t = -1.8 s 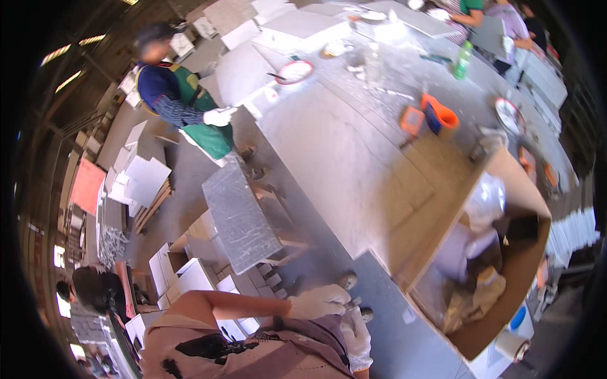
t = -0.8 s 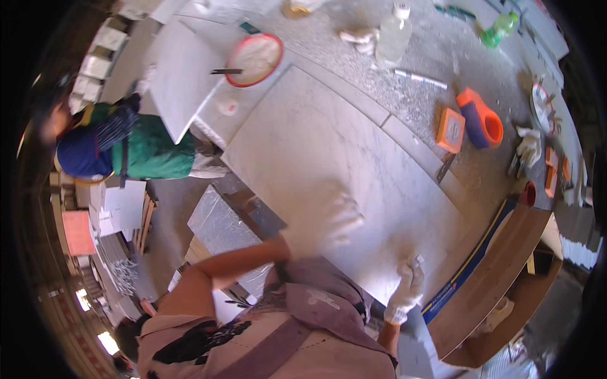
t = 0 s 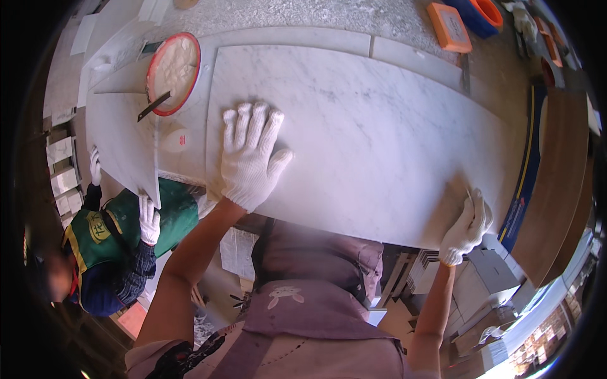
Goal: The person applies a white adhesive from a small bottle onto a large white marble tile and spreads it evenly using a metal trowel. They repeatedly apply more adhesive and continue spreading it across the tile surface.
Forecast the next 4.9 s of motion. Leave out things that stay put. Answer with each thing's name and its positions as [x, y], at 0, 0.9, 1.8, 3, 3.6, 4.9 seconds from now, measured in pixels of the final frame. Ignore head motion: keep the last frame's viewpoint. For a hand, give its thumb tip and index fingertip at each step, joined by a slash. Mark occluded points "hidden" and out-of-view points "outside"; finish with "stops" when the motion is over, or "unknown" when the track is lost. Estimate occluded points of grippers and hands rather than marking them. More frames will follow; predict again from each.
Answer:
flat metal scraper blade: [470, 196] [452, 160] [329, 171] [371, 253] [373, 283] [435, 227]
left hand: [283, 154]/[276, 112] [303, 240]/[303, 221] [228, 173]/[223, 156] [264, 166]/[244, 134] [381, 155]/[389, 116] [376, 227]/[389, 188]
right hand: [471, 204]/[478, 193] [447, 188]/[457, 171] [343, 200]/[336, 162] [375, 267]/[375, 253] [368, 303]/[374, 284] [430, 253]/[443, 230]

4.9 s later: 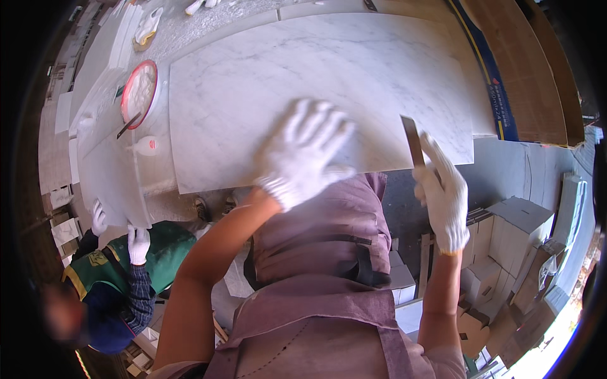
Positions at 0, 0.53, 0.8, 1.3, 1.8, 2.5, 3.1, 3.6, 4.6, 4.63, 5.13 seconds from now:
flat metal scraper blade: [413, 140] [367, 96] [349, 108] [352, 92] [322, 143] [314, 136] [348, 104] [323, 136] [327, 170] [337, 152] [331, 89]
left hand: [349, 166]/[342, 119] [212, 181]/[197, 160] [211, 181]/[197, 158] [211, 181]/[197, 159] [215, 180]/[198, 161] [215, 177]/[197, 159] [215, 175]/[197, 156] [216, 174]/[197, 155] [211, 175]/[195, 156] [208, 175]/[195, 156] [190, 163]/[185, 148]
right hand: [423, 171]/[425, 141] [379, 123]/[373, 94] [372, 122]/[363, 92] [351, 120]/[337, 90] [350, 155]/[331, 123] [335, 139]/[315, 119] [365, 130]/[346, 112] [351, 132]/[327, 122] [371, 154]/[350, 135] [379, 146]/[358, 126] [364, 105]/[346, 78]

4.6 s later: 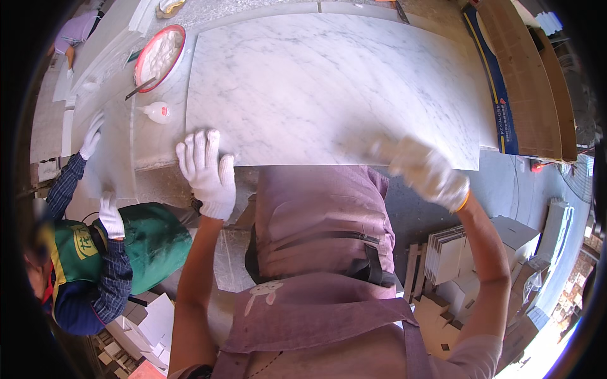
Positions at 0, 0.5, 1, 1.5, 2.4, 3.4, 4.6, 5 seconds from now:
flat metal scraper blade: [366, 148] [365, 86] [342, 94] [297, 94] [284, 60] [272, 49] [259, 40] [239, 70]
left hand: [223, 155]/[212, 132] [205, 139]/[201, 123] [208, 139]/[204, 124] [212, 139]/[206, 124] [215, 141]/[209, 125] stops
right hand: [407, 147]/[389, 125] [393, 107]/[381, 79] [365, 109]/[347, 84] [322, 102]/[301, 81] [307, 75]/[298, 56] [298, 56]/[273, 40] [268, 52]/[256, 46] [233, 71]/[245, 72]

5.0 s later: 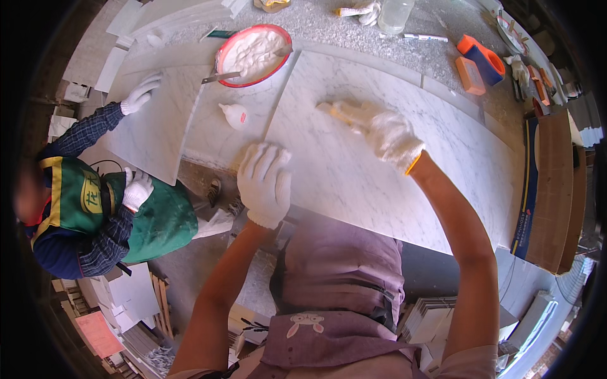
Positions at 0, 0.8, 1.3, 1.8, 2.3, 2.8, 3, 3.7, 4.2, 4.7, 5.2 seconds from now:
flat metal scraper blade: [333, 112] [336, 227] [373, 162] [347, 188] [364, 213] [464, 207] [421, 200] [405, 255] [388, 298] [399, 280] [405, 299]
left hand: [284, 170]/[285, 152] [282, 168]/[283, 149] [279, 167]/[279, 147] [280, 166]/[280, 148] [276, 165]/[277, 146] [272, 164]/[274, 146] [272, 163]/[273, 145] [276, 169]/[270, 150] [401, 206]/[412, 178] [390, 236]/[393, 206] [420, 257]/[444, 231]
right hand: [332, 114]/[334, 114] [364, 227]/[345, 216] [390, 180]/[380, 149] [378, 185]/[361, 171] [386, 226]/[375, 207] [464, 233]/[472, 209] [432, 231]/[442, 208] [395, 258]/[393, 235] [399, 302]/[390, 301] [413, 296]/[391, 283] [410, 314]/[394, 301]

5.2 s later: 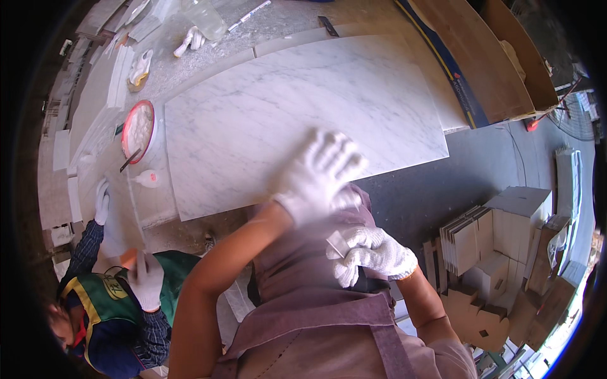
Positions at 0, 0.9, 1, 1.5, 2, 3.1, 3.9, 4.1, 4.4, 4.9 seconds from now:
flat metal scraper blade: [339, 245] [323, 211] [304, 213] [297, 224] hidden hidden [356, 123] [301, 91] [251, 76] [238, 75]
left hand: [354, 195]/[362, 156] [219, 209]/[195, 188] [215, 219]/[191, 201] [214, 239]/[198, 227] [213, 243]/[203, 230] [367, 149]/[370, 112] [255, 98]/[239, 76] [276, 123]/[263, 96] [234, 175]/[218, 151] [228, 177]/[213, 157]
right hand: [353, 258]/[330, 253] [316, 234]/[309, 225] [319, 228]/[311, 217] [312, 218]/[307, 211] [270, 263]/[261, 259] [339, 225]/[334, 214] [355, 150]/[349, 142] [316, 111]/[308, 95] [263, 87]/[252, 66] [249, 86]/[239, 72]

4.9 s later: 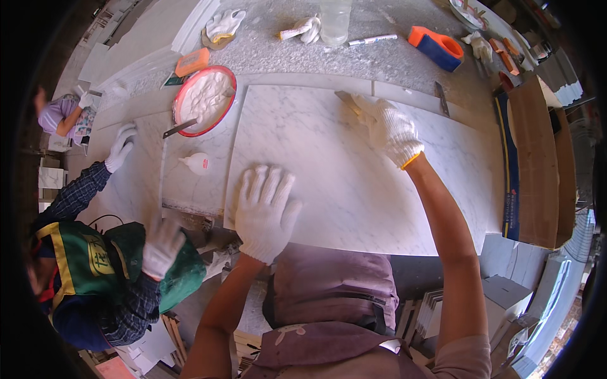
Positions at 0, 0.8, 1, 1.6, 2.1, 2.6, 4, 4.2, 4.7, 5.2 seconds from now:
flat metal scraper blade: [349, 102] [347, 101] [338, 117] [330, 121] [328, 103] [342, 112] [347, 124] [333, 146] [344, 124] [321, 125]
right hand: [357, 122]/[350, 98] [350, 119]/[332, 99] [346, 124]/[332, 106] [344, 128]/[333, 114] [327, 121]/[316, 105] [345, 130]/[334, 110] [357, 146]/[341, 128] [355, 155]/[337, 138] [347, 150]/[336, 130] [334, 135]/[327, 119]

